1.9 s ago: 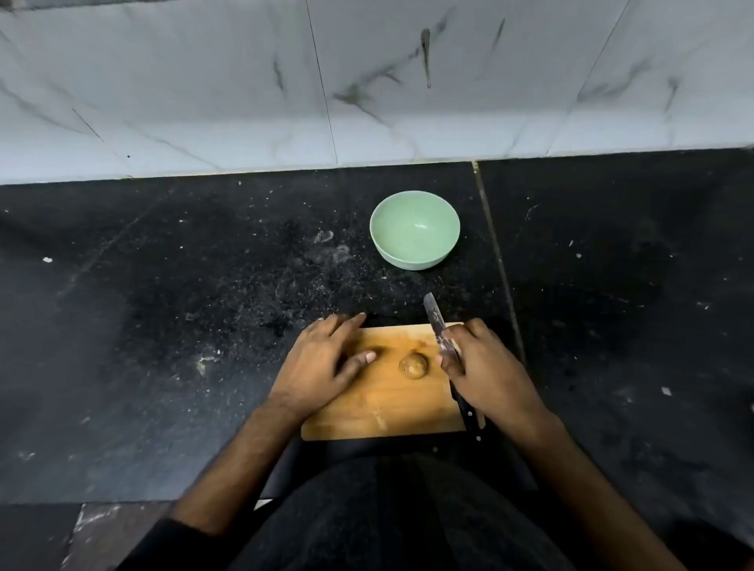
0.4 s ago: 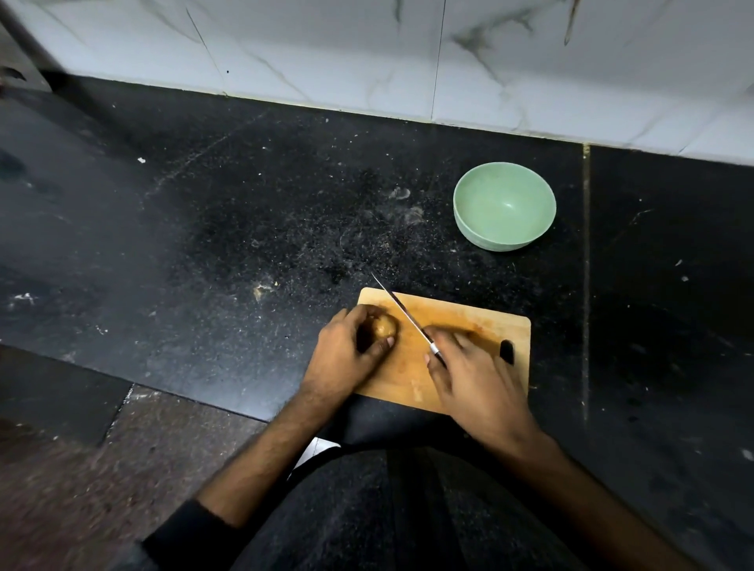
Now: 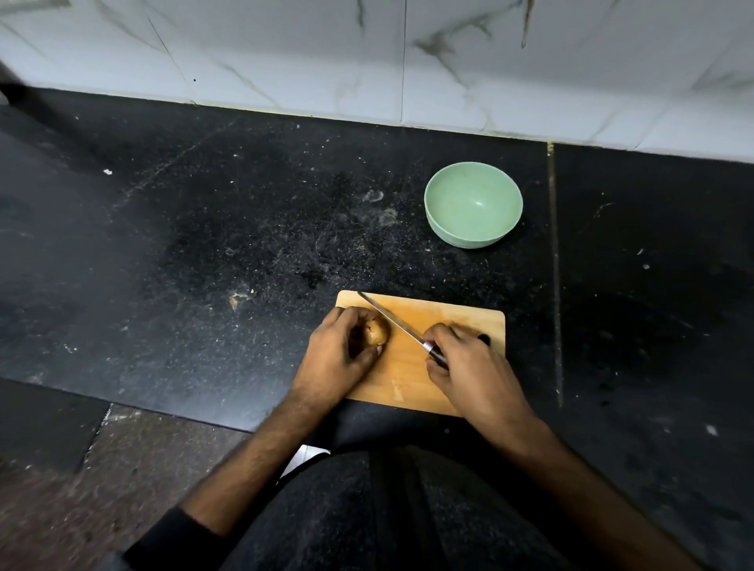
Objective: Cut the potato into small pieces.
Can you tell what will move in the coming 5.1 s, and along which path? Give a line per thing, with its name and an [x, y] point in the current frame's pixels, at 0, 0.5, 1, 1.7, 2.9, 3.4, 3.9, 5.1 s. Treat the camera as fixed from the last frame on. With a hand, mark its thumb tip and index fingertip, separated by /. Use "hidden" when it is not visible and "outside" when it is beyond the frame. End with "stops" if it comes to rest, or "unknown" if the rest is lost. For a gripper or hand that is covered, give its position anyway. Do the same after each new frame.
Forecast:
kitchen knife with black handle: [412, 334] [418, 302] [393, 330] [387, 332] [384, 339] [417, 372] [397, 354] [402, 335]
small potato: [375, 332] [378, 331] [376, 329] [374, 331] [374, 328] [363, 348] [352, 350] [379, 324]
left hand: [376, 349]/[375, 319] [380, 345]/[378, 316] [387, 342]/[373, 322] [381, 339]/[368, 327] [370, 334]/[360, 324] [370, 360]/[359, 341] [355, 363]/[351, 337] [382, 335]/[371, 320]
right hand: [424, 359]/[425, 339] [425, 328]/[431, 313] [401, 355]/[406, 350] [403, 367]/[402, 365] [405, 362]/[402, 358] [441, 399]/[447, 400] [411, 375]/[416, 373] [411, 356]/[415, 358]

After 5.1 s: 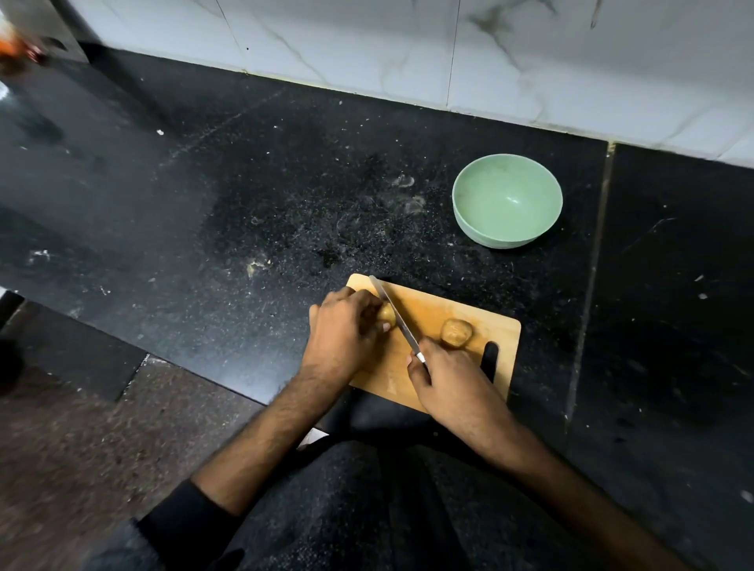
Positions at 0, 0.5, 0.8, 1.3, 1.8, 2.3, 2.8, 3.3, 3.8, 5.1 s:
kitchen knife with black handle: [404, 327] [409, 327] [404, 326] [407, 334] [397, 319] [387, 310] [415, 351] [428, 356] [409, 344] [447, 327]
small potato: [384, 313] [390, 316] [387, 317] [386, 318] [388, 318] [387, 317] [386, 316] [374, 317] [379, 315] [426, 321]
left hand: [386, 324]/[377, 308] [398, 326]/[384, 315] [394, 321]/[380, 315] [393, 316]/[377, 315] [391, 314]/[382, 320] [384, 318]/[380, 320] [388, 318]/[376, 314] [377, 321]/[369, 306] [387, 321]/[375, 312] [436, 329]/[431, 297]
right hand: [409, 350]/[414, 353] [410, 348]/[419, 356] [413, 350]/[420, 360] [425, 361]/[426, 366] [415, 348]/[412, 344] [403, 345]/[406, 333] [435, 379]/[434, 380] [440, 380]/[449, 396] [416, 367]/[419, 377] [448, 358]/[452, 371]

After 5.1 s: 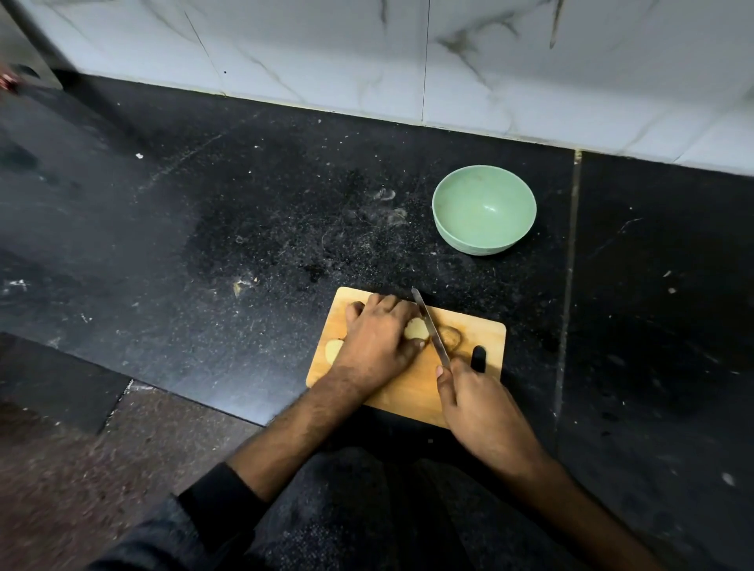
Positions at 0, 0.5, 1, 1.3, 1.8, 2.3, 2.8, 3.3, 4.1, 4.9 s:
kitchen knife with black handle: [435, 334] [414, 348] [417, 350] [421, 350] [410, 340] [439, 378] [417, 365] [414, 363] [426, 379] [408, 374]
small potato: [415, 330] [392, 334] [393, 336] [395, 335] [394, 336] [389, 343] [389, 341] [389, 342] [386, 353] [379, 352]
left hand: [425, 337]/[418, 306] [409, 344]/[393, 313] [411, 347]/[389, 321] [409, 345]/[389, 323] [409, 344]/[391, 318] [405, 346]/[381, 321] [396, 345]/[380, 328] [396, 344]/[379, 332] [390, 358]/[373, 342] [382, 355]/[367, 346]
right hand: [438, 365]/[442, 377] [420, 372]/[424, 376] [433, 376]/[433, 379] [440, 380]/[437, 366] [419, 368]/[423, 376] [455, 414]/[457, 422] [430, 395]/[437, 401] [436, 392]/[438, 393] [443, 408]/[448, 419] [433, 401]/[431, 405]

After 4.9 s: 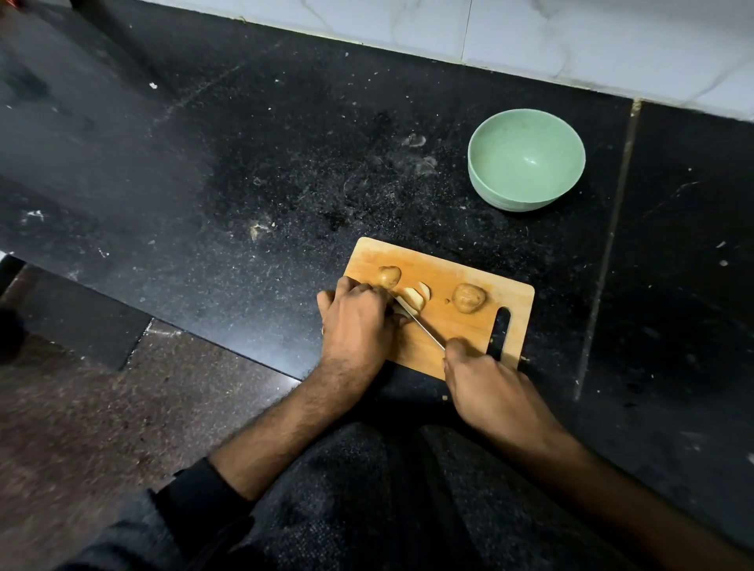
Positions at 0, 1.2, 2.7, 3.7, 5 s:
kitchen knife with black handle: [428, 330] [420, 335] [471, 347] [443, 341] [435, 343]
small potato: [398, 306] [401, 308] [413, 309] [407, 307] [401, 316]
left hand: [402, 309]/[386, 300] [387, 312]/[383, 318] [430, 321]/[407, 303] [413, 315]/[403, 300] [404, 322]/[395, 315]
right hand: [452, 358]/[450, 363] [443, 362]/[440, 363] [487, 375]/[489, 381] [459, 372]/[458, 372] [454, 372]/[462, 380]

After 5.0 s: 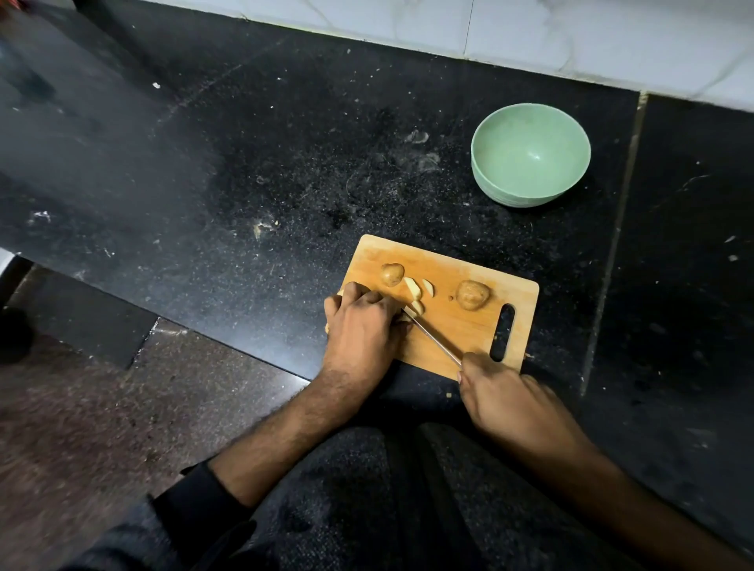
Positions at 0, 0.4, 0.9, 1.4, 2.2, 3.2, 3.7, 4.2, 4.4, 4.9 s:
kitchen knife with black handle: [438, 340] [448, 350] [443, 347] [427, 339] [473, 337] [467, 324] [441, 334] [436, 333] [448, 347] [433, 344]
small potato: [404, 313] [405, 313] [399, 313] [398, 310] [421, 306] [412, 303] [402, 302] [404, 306] [403, 309] [398, 310]
left hand: [407, 319]/[398, 312] [406, 315]/[397, 310] [397, 317]/[388, 311] [388, 315]/[386, 315] [430, 315]/[415, 300] [414, 305]/[405, 297] [405, 307]/[398, 309] [404, 308]/[401, 304] [405, 309]/[393, 307] [396, 313]/[385, 316]
right hand: [458, 369]/[466, 377] [471, 381]/[478, 397] [462, 377]/[465, 373] [448, 367]/[453, 370] [493, 370]/[501, 385] [481, 358]/[482, 369] [458, 366]/[462, 369] [454, 368]/[458, 371] [469, 384]/[474, 393] [450, 377]/[453, 374]

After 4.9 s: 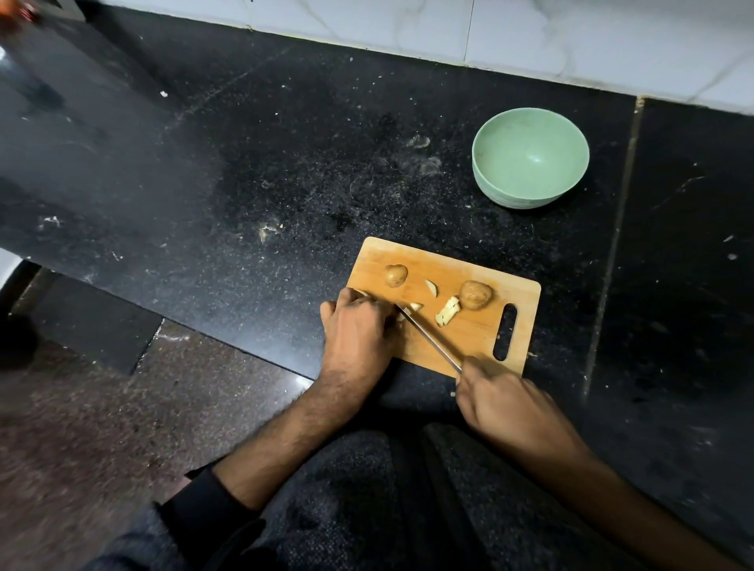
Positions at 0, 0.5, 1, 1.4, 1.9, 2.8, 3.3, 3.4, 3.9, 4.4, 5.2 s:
kitchen knife with black handle: [437, 343] [440, 354] [445, 353] [446, 340] [449, 332] [442, 344] [436, 336] [447, 330] [439, 331] [436, 332] [442, 343]
small potato: [402, 311] [400, 314] [416, 308] [428, 292] [409, 294] [400, 309] [378, 305] [377, 305] [395, 306] [397, 304] [403, 305]
left hand: [400, 313]/[389, 317] [396, 314]/[391, 313] [390, 304]/[413, 298] [431, 280]/[445, 274] [409, 288]/[405, 281] [399, 305]/[393, 307] [358, 294]/[369, 283] [366, 301]/[370, 290] [389, 304]/[391, 284] [402, 301]/[398, 297] [398, 302]/[398, 297]
right hand: [454, 375]/[457, 372] [465, 384]/[469, 399] [466, 382]/[471, 398] [458, 365]/[464, 380] [461, 362]/[468, 372] [464, 379]/[467, 385] [451, 370]/[454, 373] [457, 366]/[466, 373] [453, 365]/[460, 375] [449, 366]/[453, 371] [460, 376]/[466, 383]

